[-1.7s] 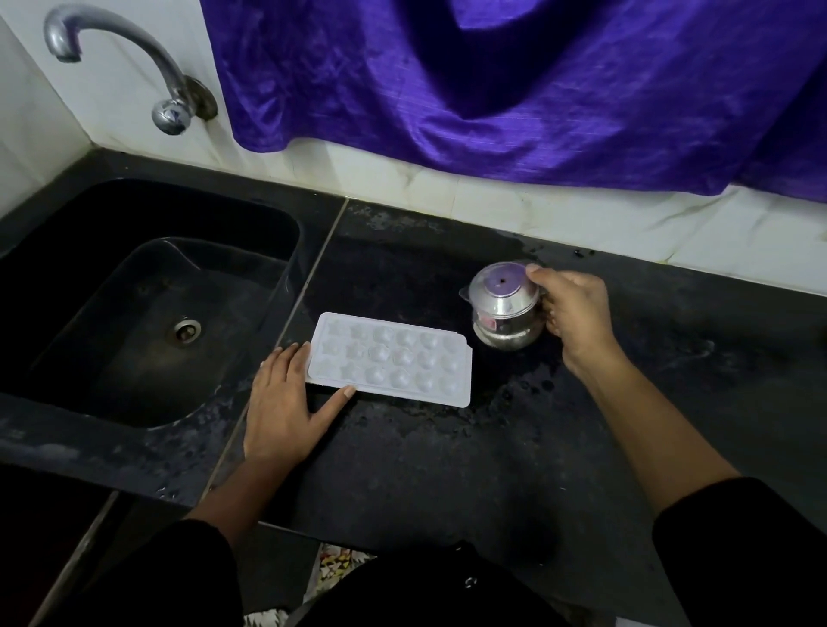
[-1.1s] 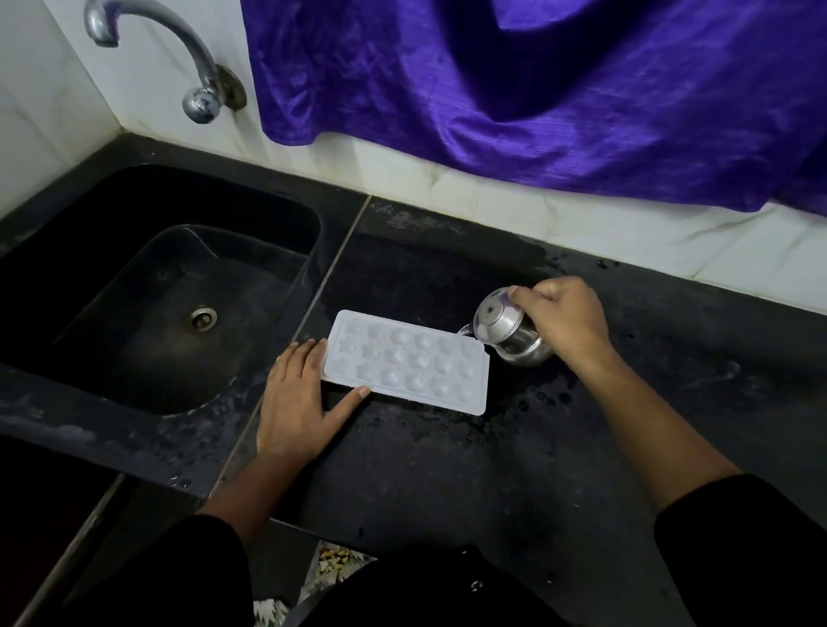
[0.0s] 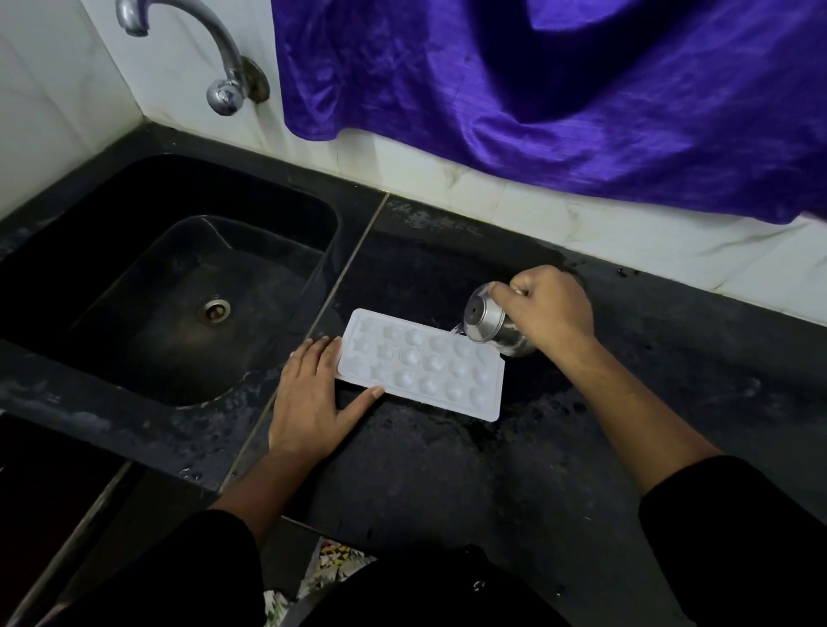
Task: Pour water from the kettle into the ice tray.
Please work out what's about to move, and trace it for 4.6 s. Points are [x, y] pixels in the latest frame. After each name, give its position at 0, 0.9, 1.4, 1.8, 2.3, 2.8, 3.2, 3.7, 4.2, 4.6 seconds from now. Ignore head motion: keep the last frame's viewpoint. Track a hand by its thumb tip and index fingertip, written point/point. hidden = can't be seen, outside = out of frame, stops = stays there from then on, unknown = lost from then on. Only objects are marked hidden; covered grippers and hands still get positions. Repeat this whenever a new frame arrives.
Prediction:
small steel kettle: [498, 319] [479, 308] [499, 301] [476, 282] [439, 298] [460, 264] [424, 287] [438, 282] [429, 287] [402, 306]
right hand: [496, 283]/[525, 314] [477, 271]/[508, 301] [509, 258]/[529, 289] [497, 241]/[506, 272] [438, 261]/[467, 287] [490, 230]/[509, 261] [420, 250]/[450, 277] [444, 238]/[465, 263] [433, 244]/[457, 273] [392, 269]/[422, 292]

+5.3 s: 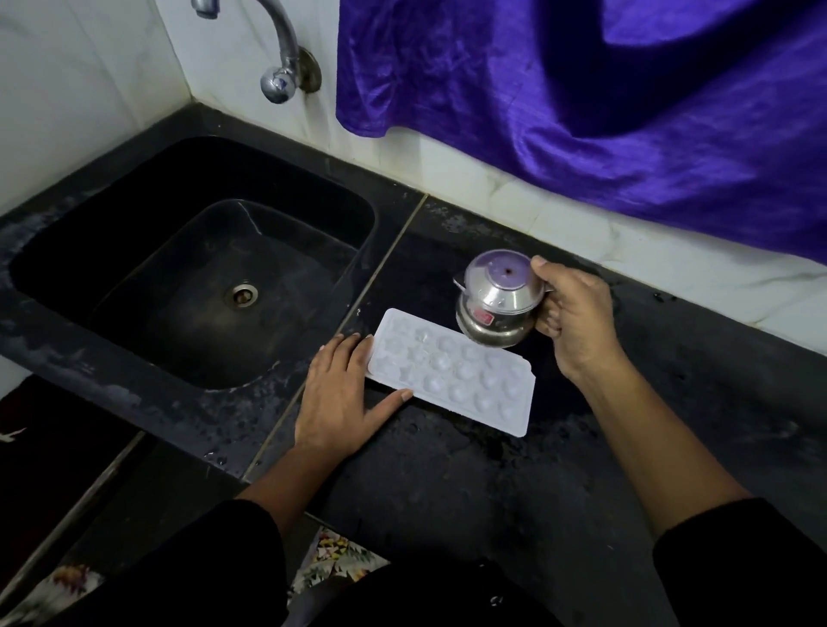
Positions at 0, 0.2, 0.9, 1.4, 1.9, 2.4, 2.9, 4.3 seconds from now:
small steel kettle: [499, 299] [493, 319] [511, 325] [523, 338] [520, 334] [572, 326] [518, 348] [549, 360]
right hand: [528, 264]/[542, 299] [496, 280]/[528, 316] [534, 285]/[547, 317] [526, 299]/[562, 336] [527, 292]/[560, 330] [606, 290]/[611, 329] [520, 311]/[548, 344] [553, 324]/[582, 359]

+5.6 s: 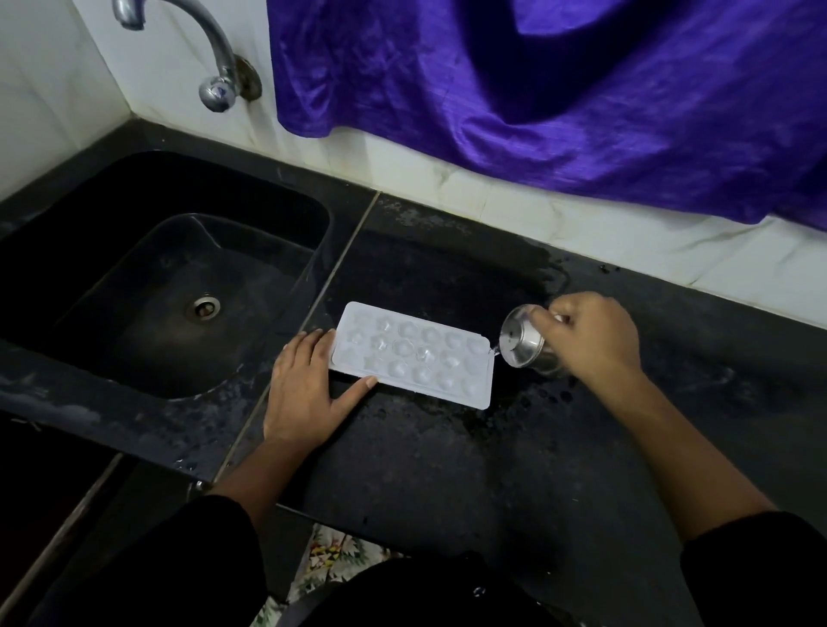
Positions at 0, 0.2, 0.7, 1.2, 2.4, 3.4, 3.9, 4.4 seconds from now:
small steel kettle: [531, 340] [556, 348] [546, 355] [524, 358] [499, 346] [463, 343] [496, 322] [439, 331]
right hand: [538, 308]/[572, 341] [578, 310]/[583, 343] [550, 325]/[594, 357] [526, 327]/[564, 360] [504, 312]/[542, 342] [458, 311]/[492, 339] [514, 281]/[532, 317] [432, 299]/[467, 327]

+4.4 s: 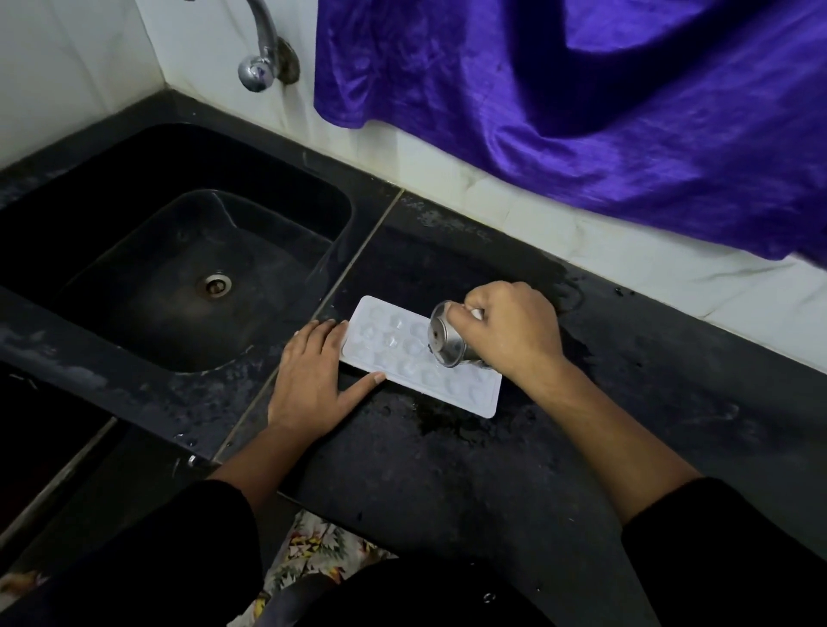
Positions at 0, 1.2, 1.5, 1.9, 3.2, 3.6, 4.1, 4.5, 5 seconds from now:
small steel kettle: [456, 335] [428, 326] [441, 321] [450, 302] [459, 280] [492, 273] [501, 261] stops
right hand: [453, 302]/[485, 334] [419, 290]/[447, 322] [439, 286]/[478, 313] [466, 261]/[492, 302] [492, 246]/[501, 277] [502, 272]/[491, 295] [499, 267]/[484, 275] [500, 260]/[501, 274] [523, 337]/[520, 335]

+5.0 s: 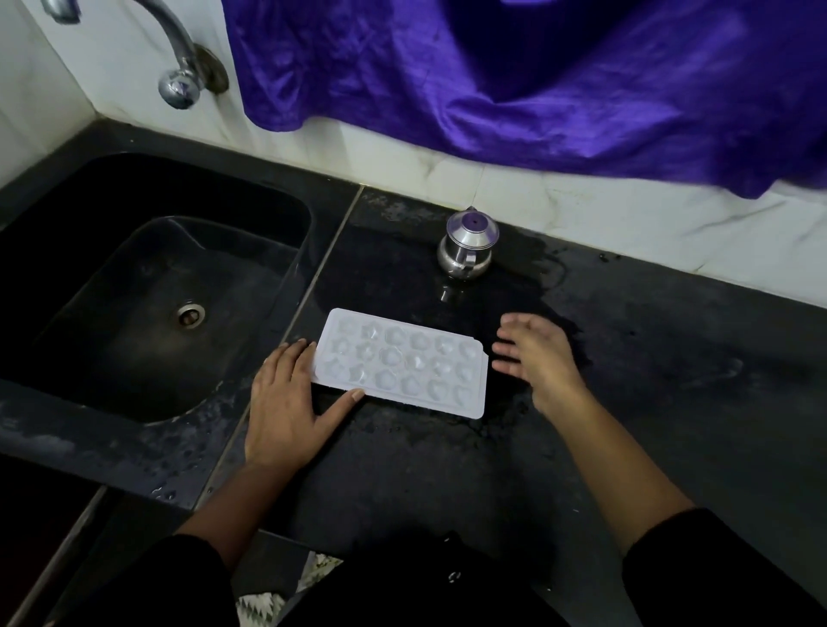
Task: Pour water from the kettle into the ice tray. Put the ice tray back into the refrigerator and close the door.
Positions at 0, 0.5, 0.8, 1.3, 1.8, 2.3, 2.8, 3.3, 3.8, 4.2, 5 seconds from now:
white ice tray: [401, 362] [397, 362] [391, 364] [269, 421] outside outside outside hidden hidden hidden hidden
left hand: [355, 387]/[311, 346] [352, 388]/[317, 349] [312, 366]/[311, 363] [103, 418]/[169, 425] outside outside outside unknown
right hand: [502, 327]/[500, 326] [478, 380]/[474, 375] [477, 374]/[475, 366] [385, 379]/[375, 401] [125, 487]/[121, 519] outside outside unknown

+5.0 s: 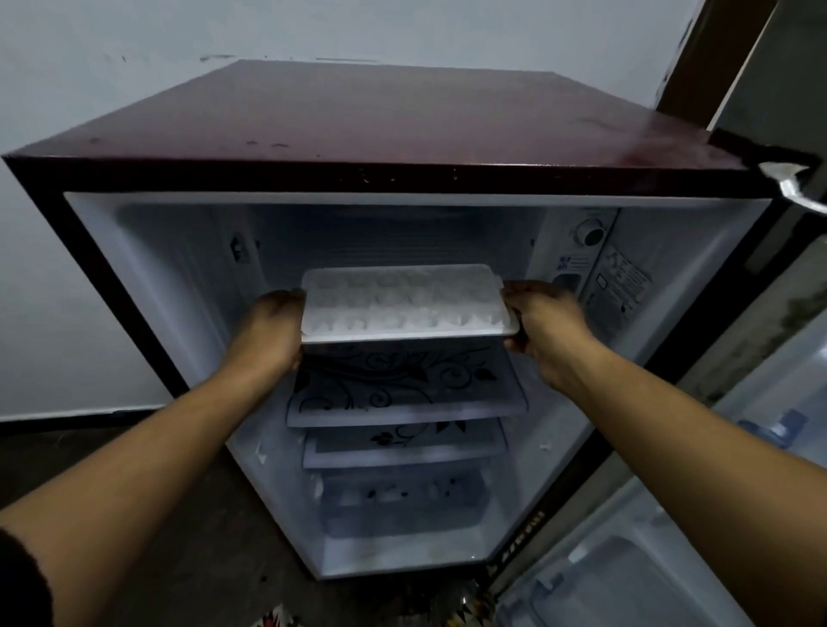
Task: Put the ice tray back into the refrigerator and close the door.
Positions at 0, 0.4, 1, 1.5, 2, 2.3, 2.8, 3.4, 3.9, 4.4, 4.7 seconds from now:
white ice tray: [406, 303] [401, 284] [397, 268] [397, 255] [412, 245] stops
maroon refrigerator door: [737, 504] [737, 504] [737, 504] [737, 504] [737, 504] [737, 504] [737, 504] [737, 504] outside outside outside
left hand: [301, 298]/[308, 321] [301, 274]/[318, 297] [294, 298]/[291, 277] [358, 337]/[325, 284] [369, 331]/[328, 265] [389, 385]/[353, 311] outside/[468, 525] unknown
right hand: [503, 298]/[495, 291] [499, 284]/[483, 279] [500, 296]/[496, 264] [465, 330]/[477, 278] [445, 323]/[463, 271] [436, 378]/[466, 322] outside/[653, 609] unknown

